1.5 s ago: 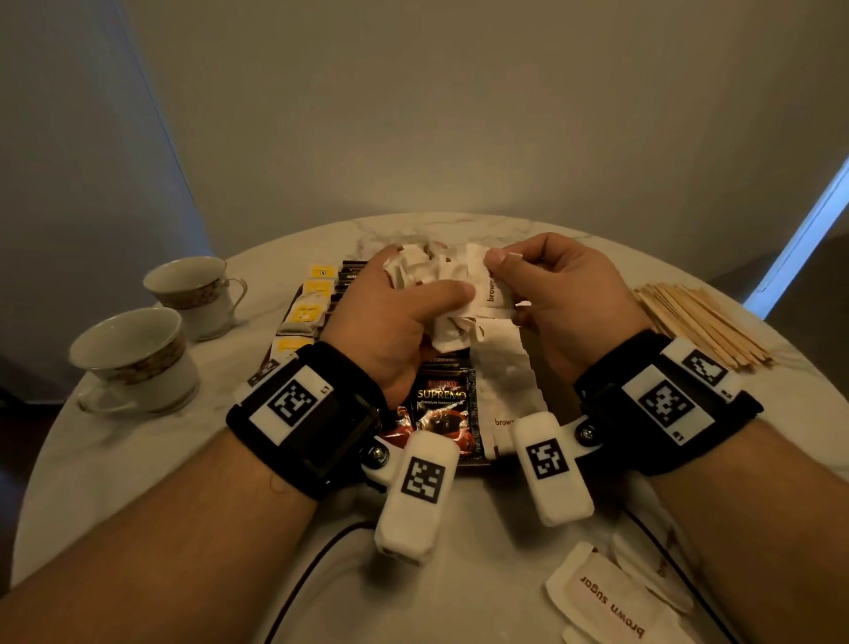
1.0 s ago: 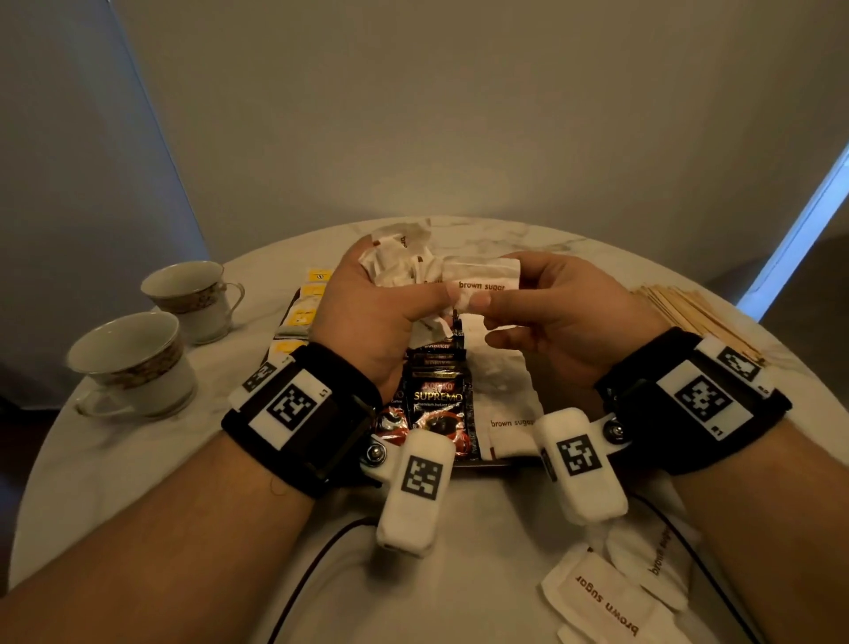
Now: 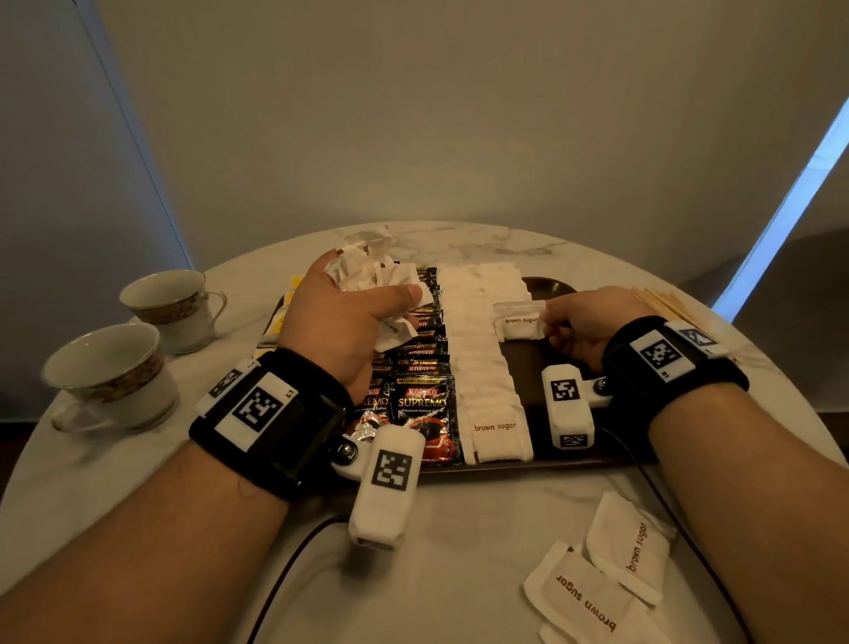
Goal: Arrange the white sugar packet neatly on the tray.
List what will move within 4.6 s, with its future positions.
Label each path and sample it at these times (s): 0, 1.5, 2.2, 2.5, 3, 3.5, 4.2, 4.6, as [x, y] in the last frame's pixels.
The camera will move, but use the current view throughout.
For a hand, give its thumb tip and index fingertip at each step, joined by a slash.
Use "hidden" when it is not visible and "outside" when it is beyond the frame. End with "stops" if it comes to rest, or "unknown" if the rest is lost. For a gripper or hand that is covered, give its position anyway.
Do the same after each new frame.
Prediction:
bunch of white sugar packets: [374, 276] [391, 278] [377, 269] [383, 272] [374, 276] [374, 273] [390, 293] [379, 278]
white sugar packet: hidden [454, 321] [448, 299] [470, 288] [522, 325] [523, 334] hidden hidden
left hand: [420, 296]/[387, 255] [441, 289]/[425, 267] [426, 296]/[414, 265] [429, 299]/[413, 271] [420, 291]/[404, 269] [418, 284]/[404, 262] [390, 265]/[402, 275] [429, 303]/[422, 279]
right hand: [546, 321]/[542, 317] [451, 333]/[443, 317] [465, 286]/[454, 294] [484, 294]/[485, 288] [542, 334]/[541, 329] [544, 303]/[545, 302] [393, 326]/[404, 321] [442, 279]/[443, 295]

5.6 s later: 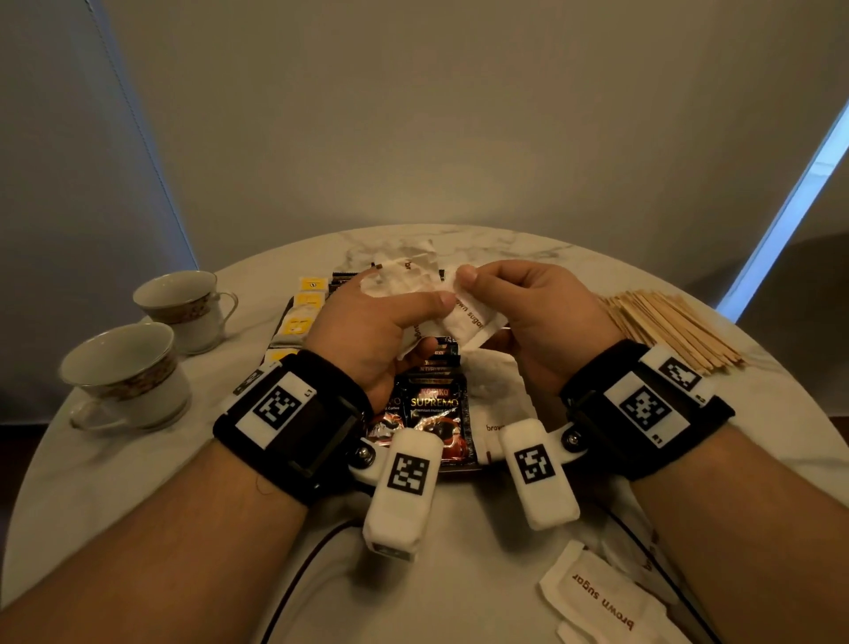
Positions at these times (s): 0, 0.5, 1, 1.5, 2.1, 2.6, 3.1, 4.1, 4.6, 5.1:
bunch of white sugar packets: [399, 279] [388, 276] [389, 281] [387, 276] [414, 281] [405, 282] [407, 287] [389, 286] [408, 290] [429, 326]
white sugar packet: [471, 312] [461, 291] [537, 342] [531, 345] hidden hidden [522, 350] hidden hidden hidden
white sugar packet: hidden hidden hidden hidden [425, 326] [440, 324] [482, 299] [536, 349] [534, 352] [532, 358]
left hand: [451, 293]/[433, 274] [435, 279]/[425, 271] [431, 280]/[420, 271] [429, 274]/[418, 266] [427, 291]/[429, 287] [457, 278]/[453, 282] [460, 312]/[453, 296] [436, 290]/[427, 288] [462, 306]/[450, 299] [486, 336]/[482, 301]
right hand: [463, 276]/[456, 294] [479, 283]/[480, 277] [554, 330]/[543, 323] [554, 328]/[542, 323] [514, 294]/[506, 303] [429, 333]/[446, 318] [475, 272]/[470, 281] [559, 339]/[542, 338] [518, 317]/[512, 322] [473, 283]/[470, 291]

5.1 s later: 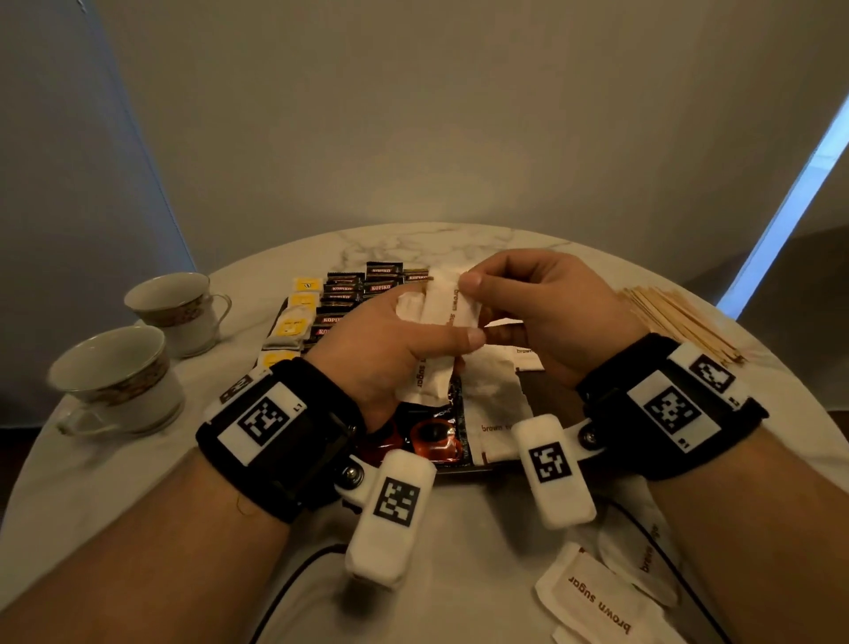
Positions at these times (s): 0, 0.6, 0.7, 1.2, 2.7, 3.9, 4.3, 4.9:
bunch of white sugar packets: [422, 325] [410, 304] [405, 297] [394, 284] [390, 295] [393, 296] [391, 293] [380, 299]
white sugar packet: [451, 300] [486, 256] [489, 267] [459, 292] [539, 355] [524, 359] hidden hidden
white sugar packet: hidden hidden hidden hidden hidden hidden [426, 327] [459, 306]
left hand: [479, 335]/[475, 300] [456, 292]/[446, 287] [440, 268]/[437, 282] [441, 286]/[424, 273] [429, 268]/[417, 276] [422, 263]/[419, 280] [401, 251]/[403, 255] [420, 295]/[412, 279]
right hand: [466, 282]/[463, 290] [490, 248]/[481, 244] [478, 266]/[469, 258] [480, 287]/[476, 286] [544, 327]/[544, 322] [515, 312]/[519, 335] [422, 334]/[429, 341] [444, 302]/[442, 301]

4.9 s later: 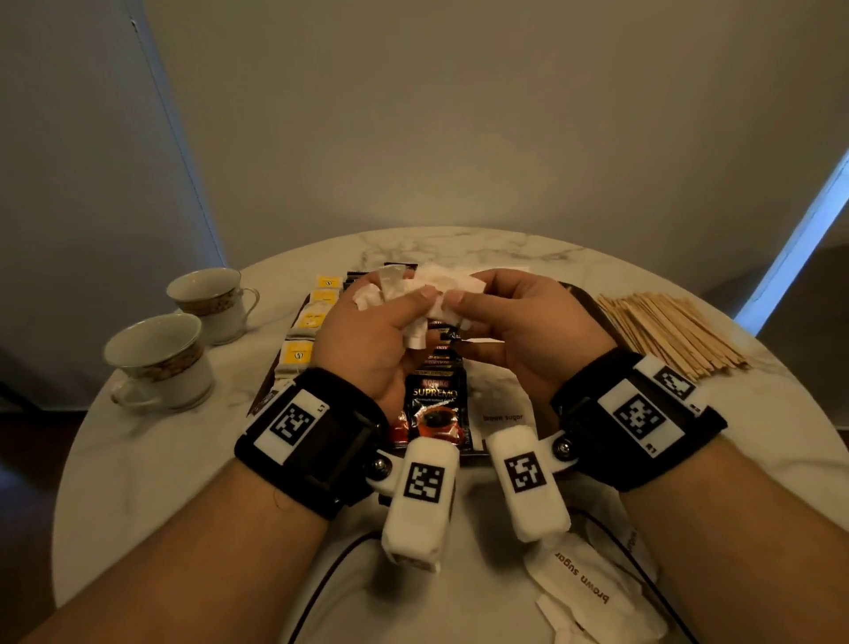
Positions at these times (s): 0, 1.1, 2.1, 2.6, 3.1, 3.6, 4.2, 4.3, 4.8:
bunch of white sugar packets: [393, 295] [382, 287] [392, 297] [404, 318] [408, 320] [411, 317] [406, 301] [397, 297] [405, 307]
white sugar packet: [450, 293] [548, 380] [529, 374] stops
left hand: [429, 292]/[423, 277] [414, 277]/[405, 270] [413, 281]/[409, 279] [406, 298]/[414, 293] [410, 297]/[417, 292] [447, 303]/[447, 288] [428, 292]/[426, 284] [425, 297]/[412, 283] [446, 303]/[425, 298]
right hand: [451, 298]/[450, 298] [563, 378]/[567, 366] [565, 278]/[568, 291] [571, 274]/[565, 292] [577, 327]/[581, 325] [457, 271]/[455, 284] [479, 303]/[479, 296] [482, 295]/[481, 287] [471, 298]/[468, 285]

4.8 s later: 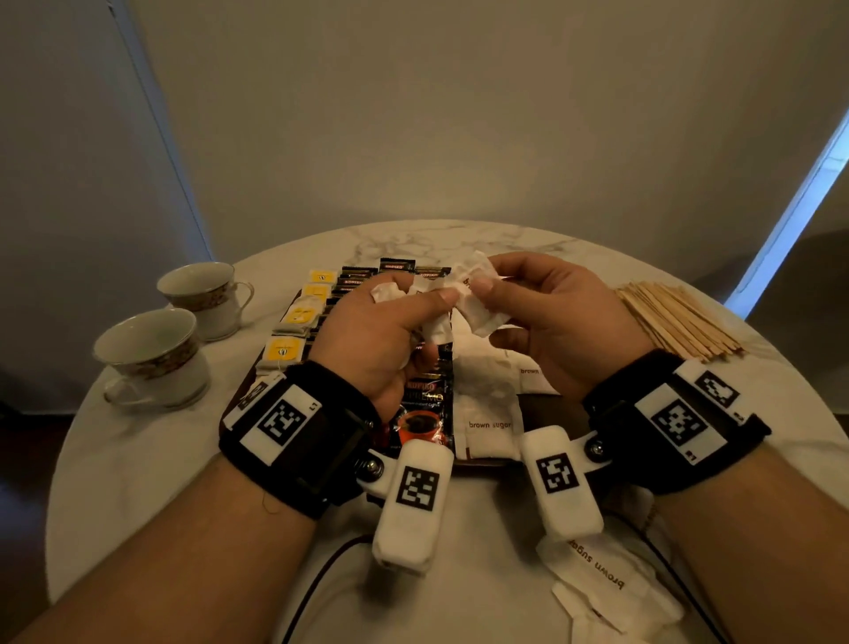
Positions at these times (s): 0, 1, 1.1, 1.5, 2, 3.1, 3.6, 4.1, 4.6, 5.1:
bunch of white sugar packets: [409, 297] [407, 309] [409, 311] [410, 307] [426, 321] [394, 297] [414, 304] [402, 305] [408, 318] [429, 335]
white sugar packet: [478, 292] [557, 392] [558, 394] [555, 396] [546, 389] [546, 389] [546, 389] hidden hidden hidden
white sugar packet: hidden hidden hidden hidden hidden [475, 284] [494, 300] [551, 390] [552, 395] [543, 402]
left hand: [450, 293]/[429, 288] [439, 285]/[418, 289] [436, 286]/[415, 289] [440, 285]/[424, 286] [438, 299]/[438, 297] [443, 282]/[440, 295] [463, 309]/[458, 299] [450, 300]/[445, 293] [447, 302]/[446, 301] [433, 322]/[444, 305]
right hand: [477, 287]/[473, 275] [570, 374]/[563, 365] [570, 376]/[563, 368] [569, 376]/[564, 364] [527, 347]/[518, 352] [482, 286]/[484, 286] [517, 298]/[513, 297] [574, 375]/[566, 369] [567, 358]/[564, 353] [443, 323]/[458, 332]

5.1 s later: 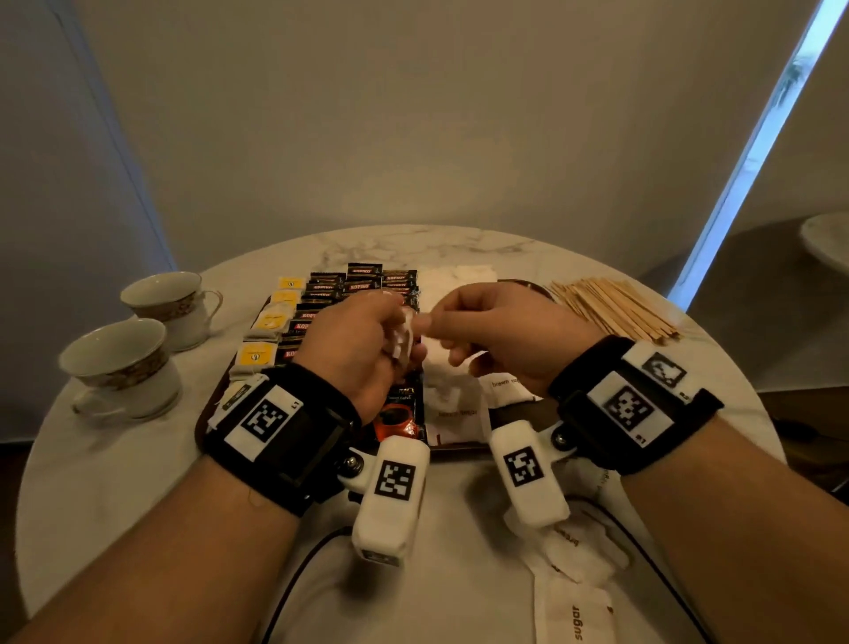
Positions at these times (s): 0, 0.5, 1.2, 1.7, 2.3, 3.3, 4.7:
bunch of white sugar packets: [398, 332] [359, 296] [374, 300] [389, 310] [378, 304] [376, 301] [368, 288]
white sugar packet: hidden [434, 295] [443, 307] [456, 321] [519, 380] [514, 398] [514, 398]
left hand: [401, 320]/[411, 304] [417, 306]/[386, 299] [423, 316]/[427, 289] [441, 328]/[444, 300] [425, 318]/[424, 301] [421, 313]/[416, 299] [381, 334]/[394, 285]
right hand: [411, 319]/[425, 328] [443, 305]/[437, 301] [440, 319]/[434, 313] [484, 300]/[477, 305] [529, 375]/[528, 360] [542, 355]/[534, 342] [459, 302]/[451, 294]

